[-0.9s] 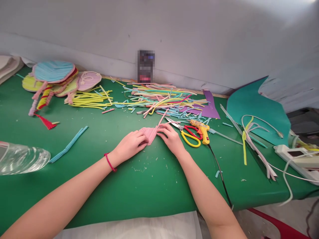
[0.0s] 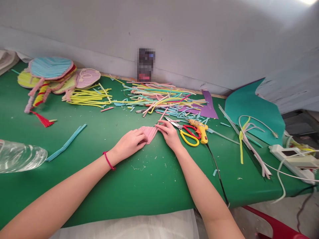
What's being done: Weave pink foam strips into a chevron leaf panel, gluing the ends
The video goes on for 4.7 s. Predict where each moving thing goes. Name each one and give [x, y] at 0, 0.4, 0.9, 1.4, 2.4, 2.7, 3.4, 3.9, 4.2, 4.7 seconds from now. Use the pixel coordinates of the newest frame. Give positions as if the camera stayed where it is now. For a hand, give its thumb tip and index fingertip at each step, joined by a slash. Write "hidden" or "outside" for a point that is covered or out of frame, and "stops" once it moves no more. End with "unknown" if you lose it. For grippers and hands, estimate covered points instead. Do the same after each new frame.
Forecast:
pink woven leaf panel: [149, 133] [149, 134] [149, 136] [146, 137] [144, 137] [145, 137] [145, 137] [141, 141] [144, 140] [145, 138]
left hand: [144, 141]/[147, 144] [144, 141]/[146, 144] [146, 144]/[144, 145] [139, 144]/[139, 143] [145, 143]/[146, 145] [145, 143]/[145, 146] [145, 143]/[145, 145] [134, 129]/[134, 129] [138, 132]/[138, 132] [145, 143]/[143, 147]
right hand: [159, 128]/[154, 126] [158, 129]/[155, 129] [161, 132]/[157, 133] [159, 135]/[156, 136] [150, 140]/[148, 141] [174, 130]/[172, 126] [180, 122]/[178, 120] [158, 138]/[155, 138] [161, 140]/[158, 141] [152, 145]/[150, 145]

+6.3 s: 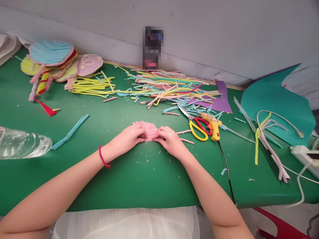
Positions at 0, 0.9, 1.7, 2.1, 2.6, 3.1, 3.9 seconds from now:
pink woven leaf panel: [148, 131] [150, 132] [150, 132] [146, 132] [147, 131] [151, 133] [148, 144]
left hand: [144, 137]/[145, 141] [145, 138]/[145, 141] [145, 139]/[146, 140] [131, 121]/[130, 121] [138, 130]/[135, 129] [145, 129]/[143, 127] [147, 133]/[147, 126]
right hand: [154, 139]/[153, 141] [165, 135]/[164, 136] [163, 137]/[163, 138] [163, 137]/[163, 138] [162, 136]/[163, 139] [159, 135]/[157, 125] [155, 139]/[158, 137]

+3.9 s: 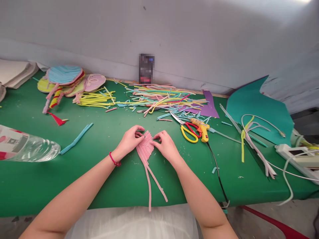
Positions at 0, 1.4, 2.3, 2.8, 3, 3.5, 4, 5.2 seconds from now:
yellow hot glue gun: [201, 127] [201, 127] [201, 127] [201, 127] [201, 127] [200, 125] [204, 126] [195, 117]
left hand: [144, 136]/[144, 131] [148, 136]/[147, 137] [147, 137]/[148, 140] [149, 140]/[149, 142] [149, 139]/[148, 142] [149, 139]/[147, 140] [149, 133]/[147, 136] [147, 134]/[147, 138]
right hand: [151, 142]/[154, 140] [152, 137]/[152, 136] [149, 138]/[151, 137] [153, 135]/[153, 135] [155, 133]/[156, 134] [202, 123]/[203, 123] [207, 124]/[207, 128] [195, 120]/[191, 127]

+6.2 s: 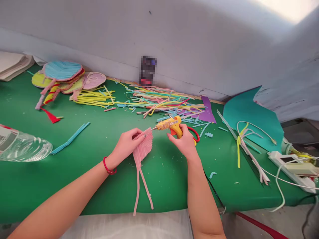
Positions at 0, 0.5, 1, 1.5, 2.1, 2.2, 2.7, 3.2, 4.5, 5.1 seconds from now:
right hand: [168, 134]/[176, 128] [168, 136]/[174, 128] [168, 136]/[173, 129] [169, 136]/[174, 129] [170, 135]/[175, 128] [171, 135]/[175, 128] [172, 135]/[176, 128] [170, 135]/[175, 129] [173, 135]/[177, 128] [175, 132]/[182, 129]

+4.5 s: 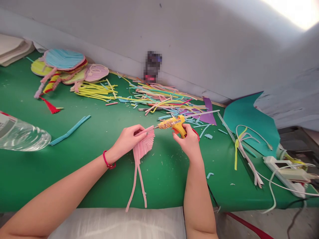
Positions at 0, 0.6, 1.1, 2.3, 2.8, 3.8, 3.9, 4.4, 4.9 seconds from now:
pink woven leaf panel: [144, 144] [144, 143] [145, 144] [146, 148] [146, 150] stops
yellow hot glue gun: [175, 123] [180, 125] [180, 129] stops
right hand: [174, 133]/[179, 127] [176, 131]/[183, 128] [161, 130]/[155, 135] [155, 135]/[152, 137] [155, 135]/[152, 137] stops

